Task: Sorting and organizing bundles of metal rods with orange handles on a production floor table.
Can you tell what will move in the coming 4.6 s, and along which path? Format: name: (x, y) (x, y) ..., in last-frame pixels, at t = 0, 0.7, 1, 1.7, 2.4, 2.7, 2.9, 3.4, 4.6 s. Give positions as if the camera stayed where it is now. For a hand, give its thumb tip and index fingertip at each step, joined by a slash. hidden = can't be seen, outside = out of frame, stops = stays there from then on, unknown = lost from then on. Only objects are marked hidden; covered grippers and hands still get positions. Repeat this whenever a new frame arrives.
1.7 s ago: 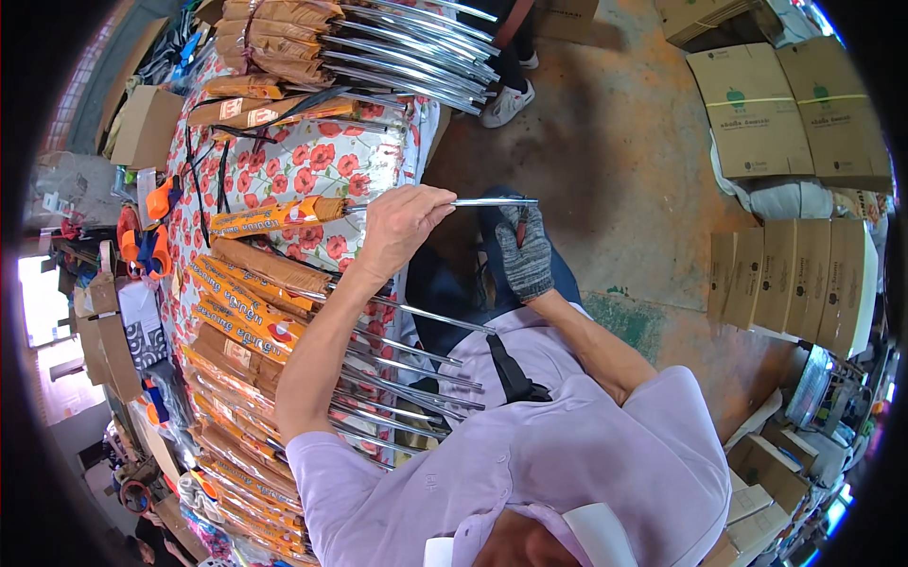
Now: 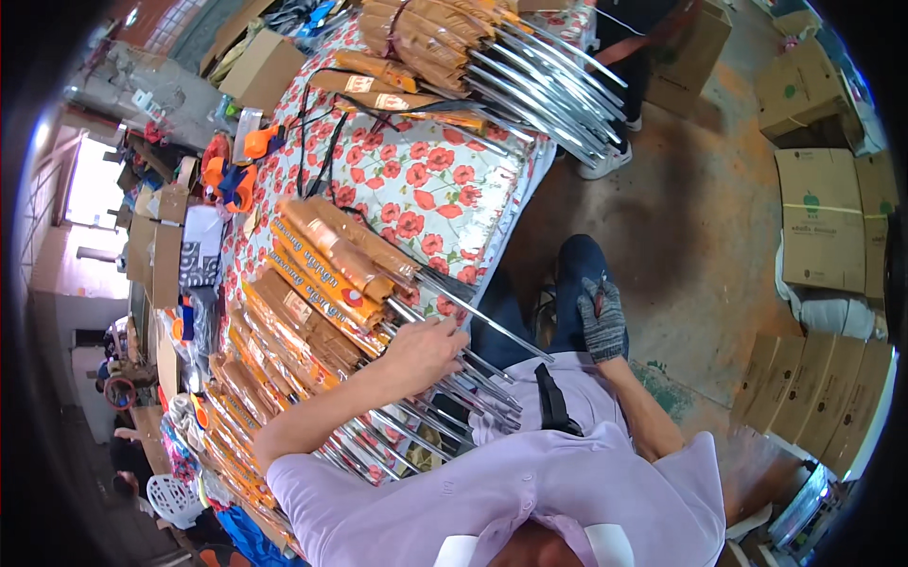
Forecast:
metal pliers: (597, 301) (431, 186) (445, 186) stops
large bunch of orange-sleeved rods: (366, 323) (366, 323) (369, 321) (362, 320) (324, 353) (319, 357) (322, 368) (276, 433) (293, 420)
left hand: (459, 363)/(464, 348) (321, 381)/(297, 376) (328, 356)/(304, 357) (466, 378)/(467, 365) (413, 438)/(355, 427) (409, 451)/(338, 433) (406, 474)/(341, 449) (384, 521)/(319, 507) (327, 505)/(310, 502)
right hand: (582, 299)/(591, 288) (453, 193)/(458, 171) (399, 271)/(408, 230) (414, 350)/(411, 292) (361, 387)/(355, 387) (352, 401)/(346, 402) (362, 421)/(356, 421) (333, 478)/(324, 474) (306, 454)/(300, 425)

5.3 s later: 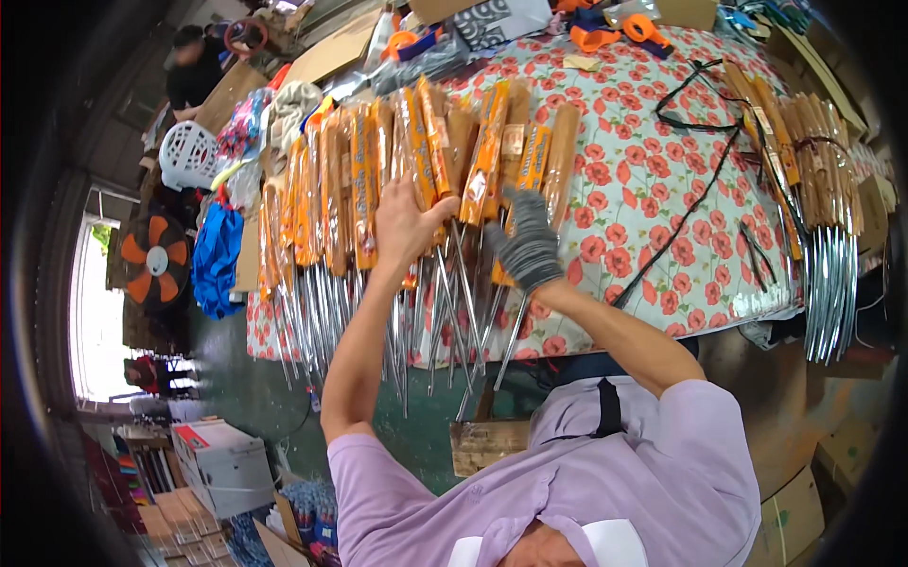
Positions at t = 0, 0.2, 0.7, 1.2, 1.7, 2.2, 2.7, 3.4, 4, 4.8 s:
large bunch of orange-sleeved rods: (454, 213) (465, 204) (424, 227) (428, 209) (427, 218) (426, 220) (445, 217) (431, 218) stops
left hand: (450, 199)/(407, 170) (474, 179)/(429, 148) (352, 189)/(332, 174) (353, 150)/(340, 137) (370, 152)/(351, 136) (463, 231)/(451, 188) (442, 223)/(412, 171) (320, 274)/(304, 257) (328, 274)/(316, 256) (269, 234)/(269, 230)
right hand: (487, 228)/(507, 189) (532, 171)/(561, 151) (467, 150)/(491, 119) (464, 145)/(485, 115) (478, 131)/(489, 116) (501, 124)/(505, 121) (527, 149)/(529, 137) (536, 147)/(539, 138) (554, 144)/(557, 136) (572, 153)/(575, 143)

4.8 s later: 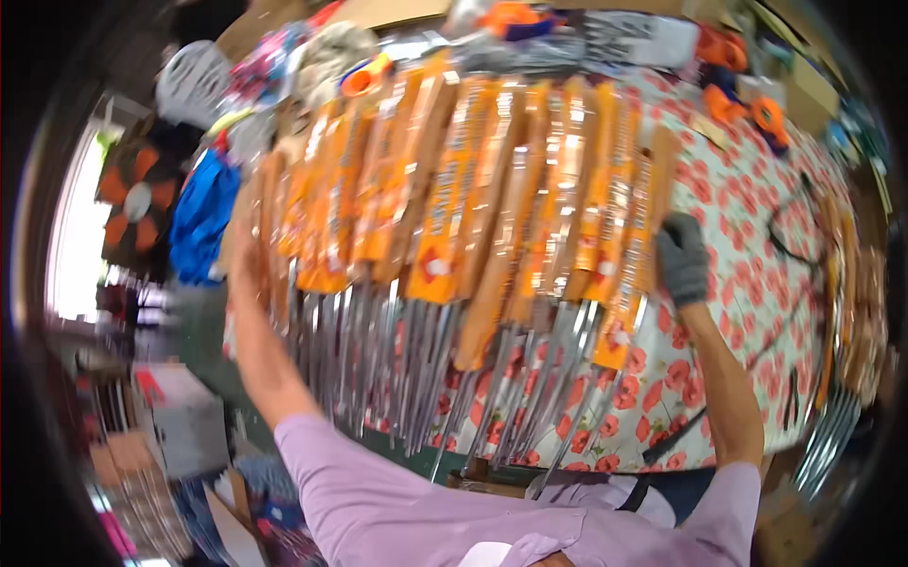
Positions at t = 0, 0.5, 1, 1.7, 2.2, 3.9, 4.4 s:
long black strap: (794, 269) (794, 269) (794, 269) (794, 269) (757, 239) (490, 507) hidden
small bunch of orange-sleeved rods: (837, 298) (837, 298) (837, 298) (837, 298) (836, 304) (802, 270) (820, 324)
left hand: (250, 215)/(251, 209) (274, 260)/(263, 217) (598, 280)/(638, 247) (802, 277)/(820, 268) (767, 215)/(764, 196) (517, 493)/(509, 488) (553, 367)/(553, 361)
right hand: (662, 230)/(668, 219) (602, 201)/(606, 195) (658, 232)/(663, 216) (788, 376)/(809, 365) (787, 370)/(800, 357) (800, 354)/(812, 348) (779, 417)/(789, 406)

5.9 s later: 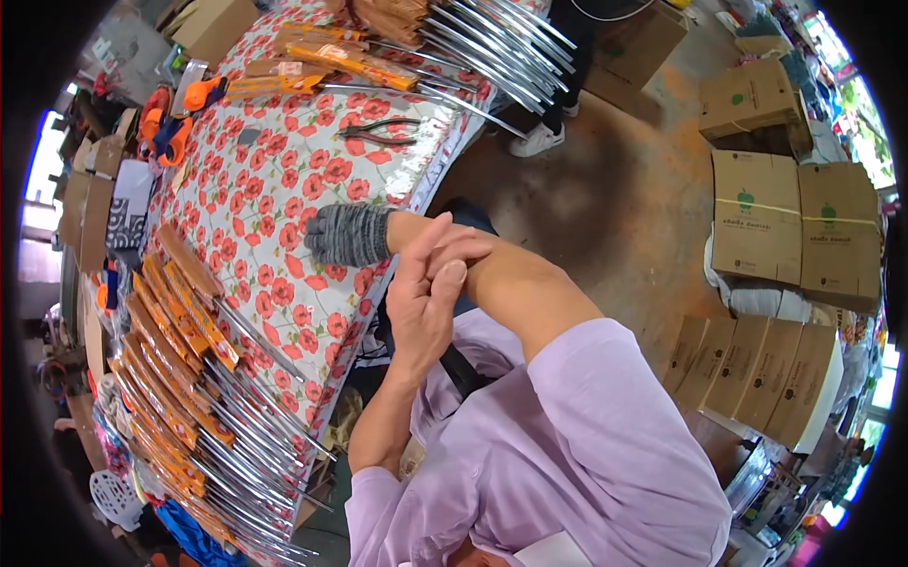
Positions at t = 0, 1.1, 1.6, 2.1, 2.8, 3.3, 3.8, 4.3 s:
small bunch of orange-sleeved rods: (348, 68) (348, 68) (348, 68) (348, 68) (339, 56) (335, 62) (337, 62) (323, 101)
left hand: (469, 265)/(453, 215) (491, 264)/(490, 208) (558, 361)/(583, 335) (541, 305)/(543, 248) (307, 127)/(302, 107) (314, 109)/(326, 87) (334, 90)/(330, 58) (347, 90)/(336, 68)
right hand: (333, 247)/(322, 245) (328, 257)/(325, 253) (329, 258)/(330, 254) (328, 259)/(328, 256) (435, 119)/(438, 97) (414, 98)/(417, 76) (377, 92)/(391, 52) (375, 111)/(368, 91)

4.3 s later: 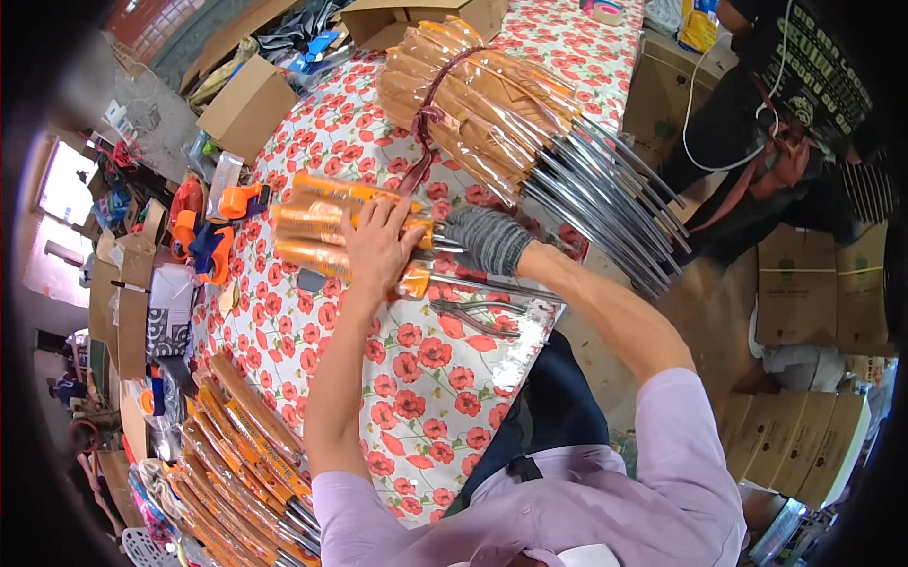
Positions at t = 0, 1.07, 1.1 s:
metal pliers: (477, 315) (479, 354) (485, 355)
small bunch of orange-sleeved rods: (390, 234) (418, 294) (423, 295)
left hand: (421, 231)/(406, 201) (419, 267)/(393, 232) (421, 268)/(395, 233)
right hand: (454, 253)/(443, 227) (491, 370)/(494, 350) (492, 371)/(497, 350)

